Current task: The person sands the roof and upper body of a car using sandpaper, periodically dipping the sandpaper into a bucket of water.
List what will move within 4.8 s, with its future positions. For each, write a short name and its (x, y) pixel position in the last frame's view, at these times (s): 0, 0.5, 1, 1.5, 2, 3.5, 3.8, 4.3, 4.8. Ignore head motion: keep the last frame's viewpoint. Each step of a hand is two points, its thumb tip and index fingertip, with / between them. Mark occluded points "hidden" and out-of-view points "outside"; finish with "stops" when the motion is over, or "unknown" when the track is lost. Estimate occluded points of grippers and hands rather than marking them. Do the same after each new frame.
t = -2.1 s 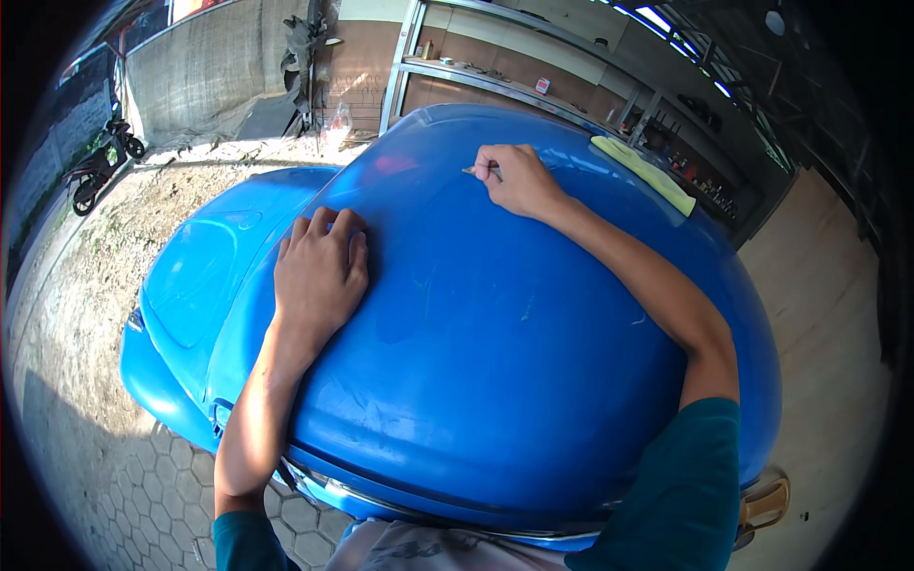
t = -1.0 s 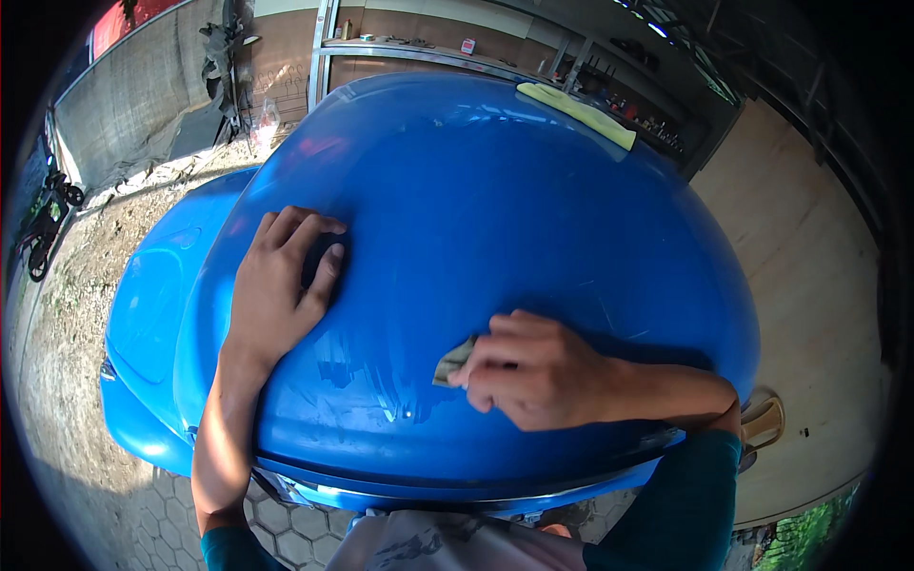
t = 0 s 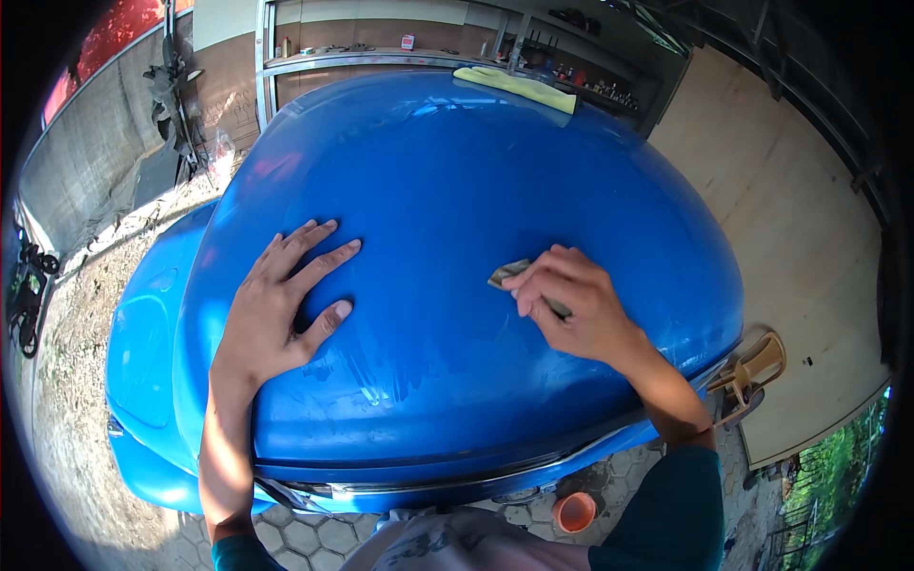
folded piece of sandpaper: (513, 274) (553, 212) (542, 201) (529, 178) (352, 204) (328, 146) (338, 133) (324, 157) (358, 246)
left hand: (343, 307)/(348, 247) (357, 340)/(366, 273) unknown
right hand: (535, 279)/(536, 288) (550, 236)/(540, 202) (554, 219)/(543, 186) (543, 196)/(526, 171) (381, 214)/(354, 197) (337, 136)/(324, 142) (336, 130)/(321, 138) (334, 146)/(314, 153) (380, 244)/(351, 251)

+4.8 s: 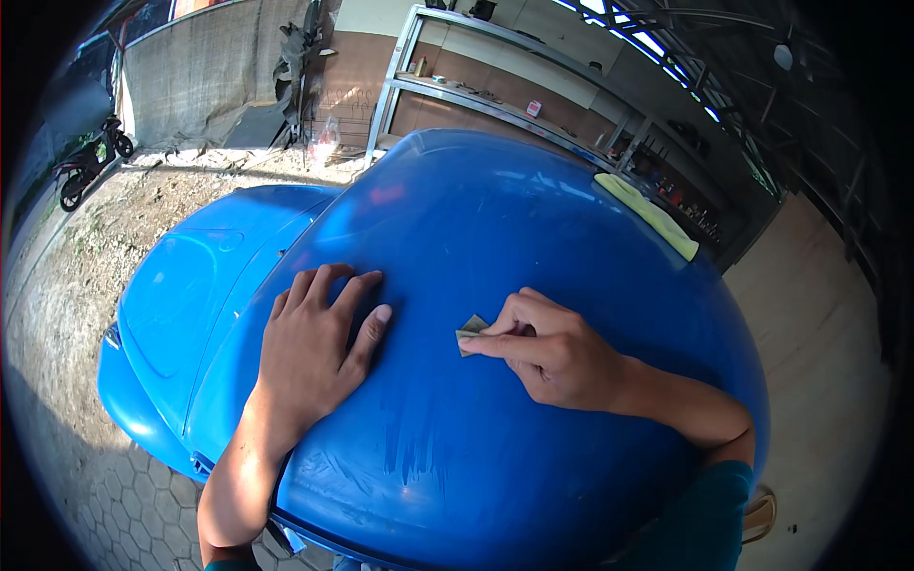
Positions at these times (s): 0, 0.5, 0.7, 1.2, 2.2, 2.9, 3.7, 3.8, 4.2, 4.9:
folded piece of sandpaper: (474, 335) (527, 222) (451, 315) (387, 320) (640, 503) outside outside outside outside outside
left hand: (384, 312)/(373, 278) (398, 326)/(407, 293) (371, 305)/(380, 292) (341, 273)/(351, 311) (453, 450)/(483, 419) (394, 515)/(388, 487) outside outside outside outside
right hand: (496, 343)/(467, 339) (535, 226)/(514, 219) (474, 322)/(444, 321) (417, 335)/(388, 331) (639, 524)/(640, 509) outside outside outside outside outside

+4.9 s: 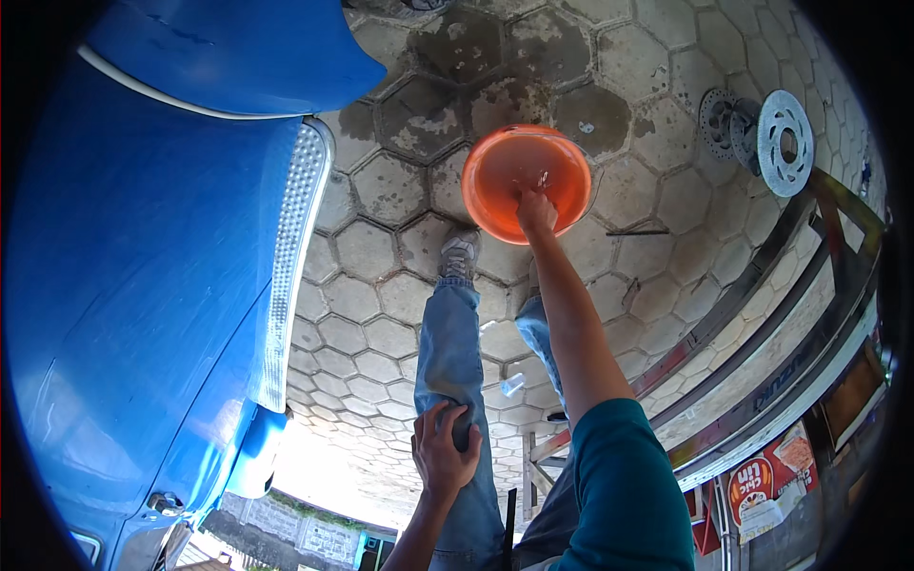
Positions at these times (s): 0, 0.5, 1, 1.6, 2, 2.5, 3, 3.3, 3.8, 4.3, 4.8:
folded piece of sandpaper: (530, 186) (631, 203) (738, 316) (594, 261) (204, 426) hidden hidden hidden hidden (94, 527) hidden
left hand: (473, 428)/(462, 411) (496, 417)/(481, 390) (448, 435)/(453, 420) (465, 438)/(475, 428) (424, 444)/(430, 432) (322, 487)/(320, 476) (170, 556)/(164, 551) (134, 554)/(126, 551) stops
right hand: (524, 193)/(523, 181) (645, 199)/(645, 197) (752, 311)/(757, 305) (562, 252)/(590, 232) (181, 444)/(172, 404) unknown

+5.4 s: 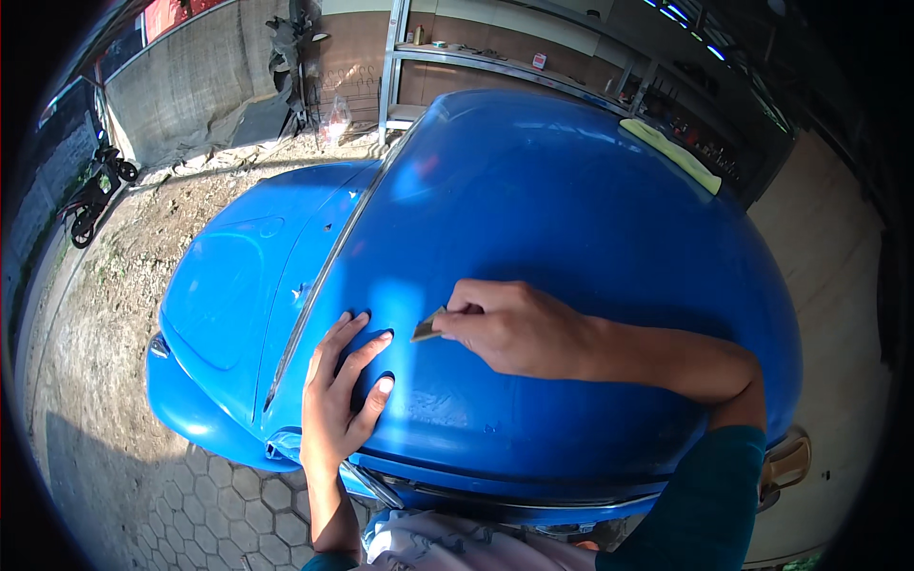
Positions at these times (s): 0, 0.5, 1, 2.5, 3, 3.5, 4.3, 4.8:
folded piece of sandpaper: (430, 327) (424, 292) (450, 183) (416, 173) (365, 255) (419, 381) (601, 197) (544, 194)
right hand: (454, 307)/(446, 296) (451, 269)/(441, 260) (451, 205)/(445, 199) (425, 179)/(421, 177) (378, 259)/(384, 257) (441, 387)/(432, 376) (610, 205)/(603, 196) (561, 206)/(552, 196)

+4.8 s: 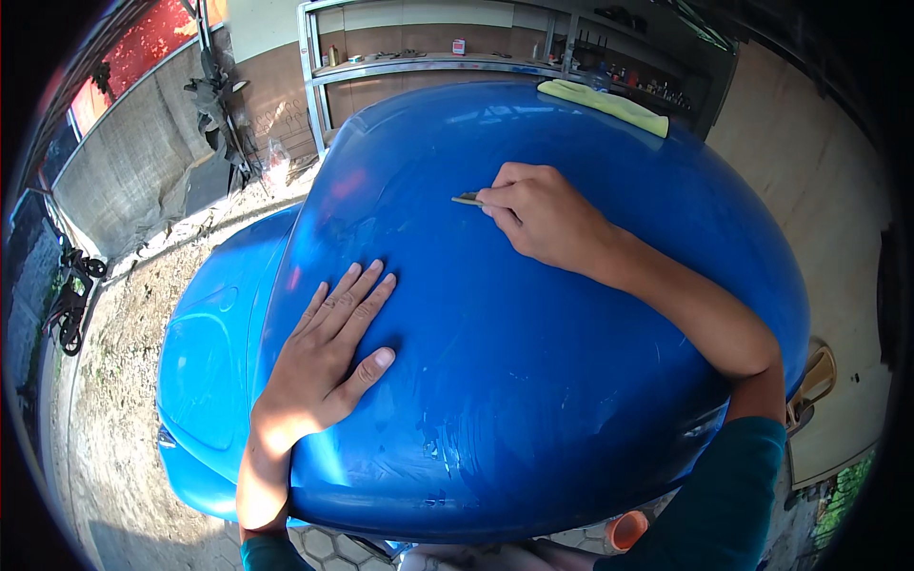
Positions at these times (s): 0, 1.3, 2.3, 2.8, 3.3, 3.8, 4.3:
folded piece of sandpaper: (470, 198) (447, 160) (413, 188) (422, 224) (373, 236) (400, 297) (484, 180)
left hand: (394, 353)/(387, 279) (400, 332)/(382, 262) (317, 271)/(330, 257) (325, 284)/(336, 270) (315, 280)/(332, 270) (330, 273)/(340, 269) (356, 279)/(351, 255)
right hand: (492, 207)/(480, 198) (459, 167)/(452, 163) (423, 193)/(414, 183) (437, 221)/(423, 212) (389, 227)/(378, 221) (418, 276)/(400, 286) (501, 187)/(489, 174)

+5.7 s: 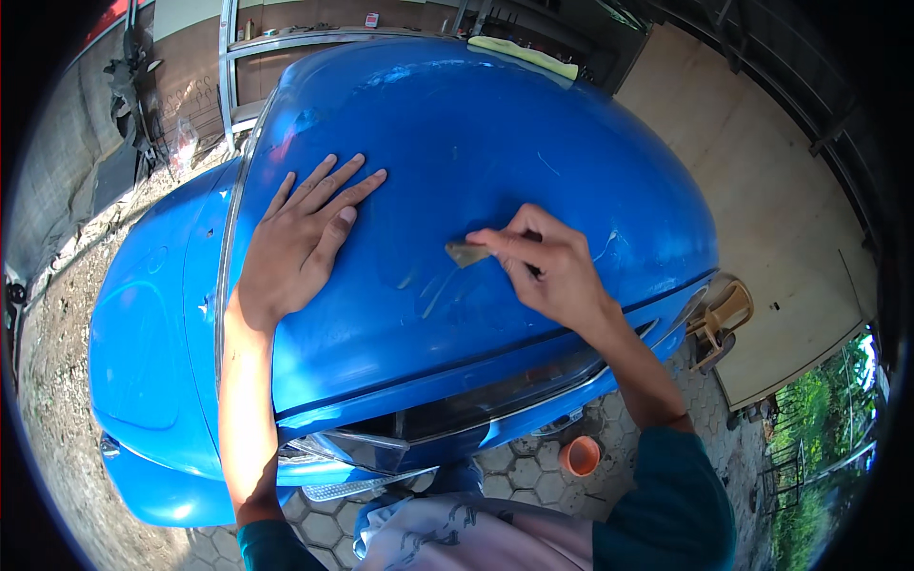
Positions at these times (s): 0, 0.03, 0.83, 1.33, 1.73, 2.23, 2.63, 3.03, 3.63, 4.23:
folded piece of sandpaper: (467, 253) (500, 216) (543, 265) (605, 250) (590, 239) (490, 217) (421, 243) (397, 161) (364, 112) (296, 238)
left hand: (357, 208)/(373, 178) (353, 210)/(370, 179) (351, 226)/(361, 186) (333, 221)/(344, 182) (337, 224)/(348, 183) (356, 239)/(374, 198) (359, 248)/(376, 201) (316, 218)/(307, 172) (302, 248)/(282, 215) (285, 278)/(266, 239)
right hand: (510, 243)/(485, 229) (530, 223)/(508, 202) (572, 274)/(570, 254) (617, 265)/(617, 248) (614, 240)/(612, 225) (546, 205)/(536, 189) (453, 221)/(436, 206) (419, 160)/(398, 150) (379, 110)/(366, 109) (309, 231)/(285, 229)

